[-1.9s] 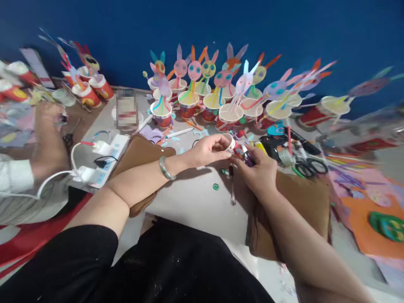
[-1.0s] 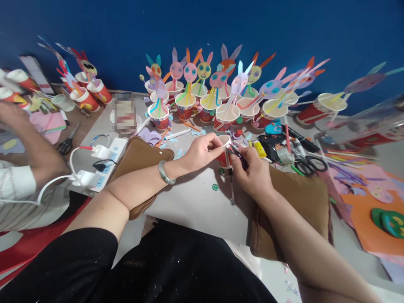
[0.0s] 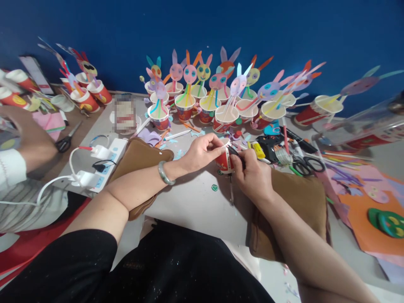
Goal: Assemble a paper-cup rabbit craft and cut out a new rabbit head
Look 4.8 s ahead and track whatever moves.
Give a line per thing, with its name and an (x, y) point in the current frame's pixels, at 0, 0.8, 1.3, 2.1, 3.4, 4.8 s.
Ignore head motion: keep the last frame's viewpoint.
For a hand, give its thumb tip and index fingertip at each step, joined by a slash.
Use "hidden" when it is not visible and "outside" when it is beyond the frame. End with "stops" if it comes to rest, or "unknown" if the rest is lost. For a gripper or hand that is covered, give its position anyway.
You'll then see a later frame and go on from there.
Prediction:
red paper cup: (223, 157) (221, 158) (221, 158) (223, 161) (215, 167) (214, 169)
right hand: (231, 156)/(235, 158) (231, 156)/(238, 157) (231, 156)/(238, 157) (234, 155)/(239, 156) (232, 160)/(242, 164) (231, 161)/(238, 163)

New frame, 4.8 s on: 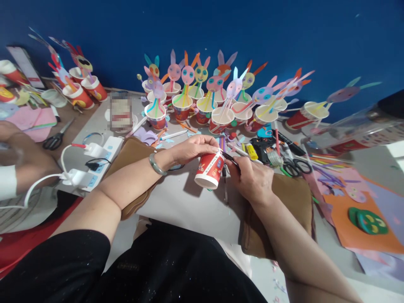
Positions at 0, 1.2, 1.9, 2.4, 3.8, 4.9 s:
red paper cup: (210, 169) (209, 170) (209, 170) (209, 171) (209, 165) (213, 143)
small dark scissors: (230, 159) (231, 159) (231, 160) (229, 159) (235, 163) (228, 178)
left hand: (222, 151)/(215, 150) (223, 151)/(215, 150) (222, 151)/(216, 150) (222, 152)/(216, 150) (224, 153)/(218, 149) (218, 157)/(220, 124)
right hand: (226, 161)/(232, 164) (226, 162)/(231, 161) (225, 162)/(229, 161) (225, 162)/(230, 161) (221, 163)/(227, 166) (218, 150)/(226, 151)

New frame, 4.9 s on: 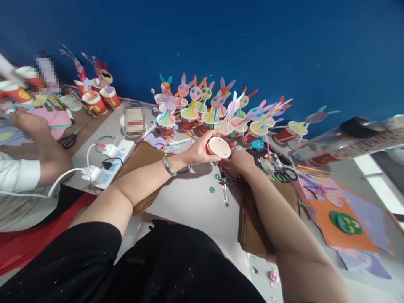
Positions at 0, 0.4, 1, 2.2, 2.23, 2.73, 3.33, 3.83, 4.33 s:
red paper cup: (217, 149) (219, 147) (223, 158) (224, 162) (224, 162) (223, 165) (219, 172) (218, 171) (211, 176)
purple, pink and orange straw bundle: hidden (245, 137) (251, 152) (244, 165) (244, 165) (245, 164) (238, 159) (228, 151) (217, 154)
left hand: (222, 161)/(223, 134) (225, 160)/(223, 131) (230, 170)/(229, 144) (231, 174)/(231, 148) (231, 174)/(231, 148) (225, 153)/(224, 151) (226, 158)/(217, 153) (221, 156)/(220, 156) unknown
right hand: (219, 157)/(225, 158) (235, 140)/(241, 146) (235, 154)/(238, 154) (230, 156)/(232, 163) (229, 156)/(232, 163) (230, 155)/(231, 159) (224, 159)/(225, 158) (225, 159)/(224, 158) (220, 162)/(221, 160)

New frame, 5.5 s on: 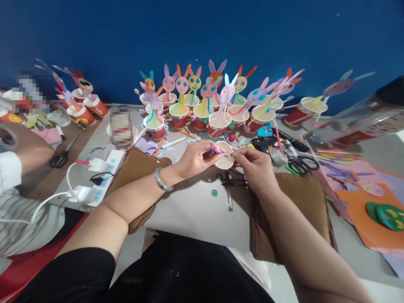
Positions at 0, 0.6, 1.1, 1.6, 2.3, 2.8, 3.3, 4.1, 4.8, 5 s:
red paper cup: (222, 157) (220, 158) (218, 156) (215, 157) (213, 160) (211, 165) (217, 167) (216, 169) (220, 172) (221, 173)
purple, pink and orange straw bundle: (217, 150) (215, 148) (211, 145) (209, 149) (209, 145) (208, 145) (212, 151) (216, 154) (218, 158) (220, 159)
left hand: (223, 154)/(223, 155) (222, 152)/(220, 153) (219, 149)/(212, 151) (216, 151)/(208, 151) (217, 151)/(208, 151) (218, 154)/(210, 155) unknown
right hand: (230, 152)/(231, 157) (226, 152)/(228, 158) (224, 157)/(223, 153) (221, 157)/(221, 153) (221, 156)/(223, 157) (221, 156)/(226, 158) (231, 159)/(233, 162) (227, 165)/(226, 161) (232, 171)/(223, 172) (233, 172)/(226, 175)

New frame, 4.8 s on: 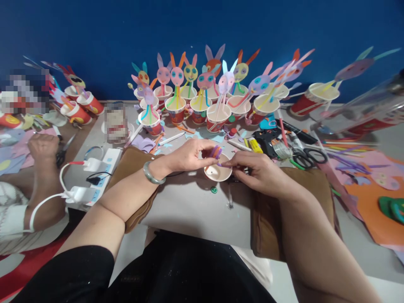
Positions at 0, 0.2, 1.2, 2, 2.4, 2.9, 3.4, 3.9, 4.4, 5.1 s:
red paper cup: (218, 169) (219, 170) (221, 172) (219, 166) (220, 160) (228, 153) (225, 162) (229, 169) (228, 165) (227, 172)
purple, pink and orange straw bundle: (216, 154) (218, 156) (220, 160) (224, 155) (221, 147) (241, 138) (239, 149) (240, 151) (237, 146) (241, 155)
left hand: (220, 160)/(211, 161) (222, 161)/(214, 161) (221, 163)/(216, 165) (222, 151)/(219, 156) (220, 161)/(222, 141) (219, 168)/(224, 129) (226, 185)/(235, 158) (225, 193)/(235, 169) (227, 189)/(234, 166) (222, 191)/(234, 168)
right hand: (231, 168)/(221, 169) (232, 169)/(225, 171) (227, 178)/(218, 167) (220, 173)/(223, 168) (224, 167)/(224, 159) (225, 167)/(236, 155) (234, 155)/(240, 150) (235, 154)/(238, 153) (237, 152)/(233, 148) (235, 157)/(237, 156)

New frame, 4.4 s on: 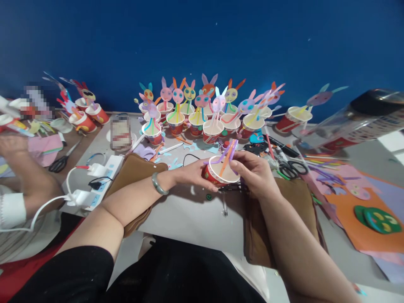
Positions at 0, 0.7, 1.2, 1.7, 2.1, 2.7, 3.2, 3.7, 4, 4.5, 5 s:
red paper cup: (221, 173) (221, 179) (222, 182) (223, 181) (223, 177) (220, 172) (220, 172) (218, 181) (217, 185) (211, 187) (211, 189)
purple, pink and orange straw bundle: (229, 157) (232, 164) (228, 169) (230, 166) (232, 164) (232, 160) (231, 160) (222, 167) (222, 167) (214, 171) (216, 170)
left hand: (221, 194)/(227, 174) (216, 197)/(227, 176) (216, 198)/(226, 176) (216, 199)/(227, 173) (218, 192)/(226, 164) (216, 155)/(210, 158) (215, 153)/(209, 157) (219, 161)/(213, 169) (221, 177)/(218, 172) (222, 170)/(218, 167) (221, 171)/(214, 168)
right hand: (229, 161)/(226, 158) (227, 165)/(229, 165) (225, 170)/(228, 172) (226, 168)/(232, 174) (229, 164)/(238, 174) (229, 162)/(234, 168) (226, 162)/(231, 167) (219, 169)/(226, 174) (216, 171)/(225, 172) (210, 175)/(221, 175) (209, 175)/(217, 178)

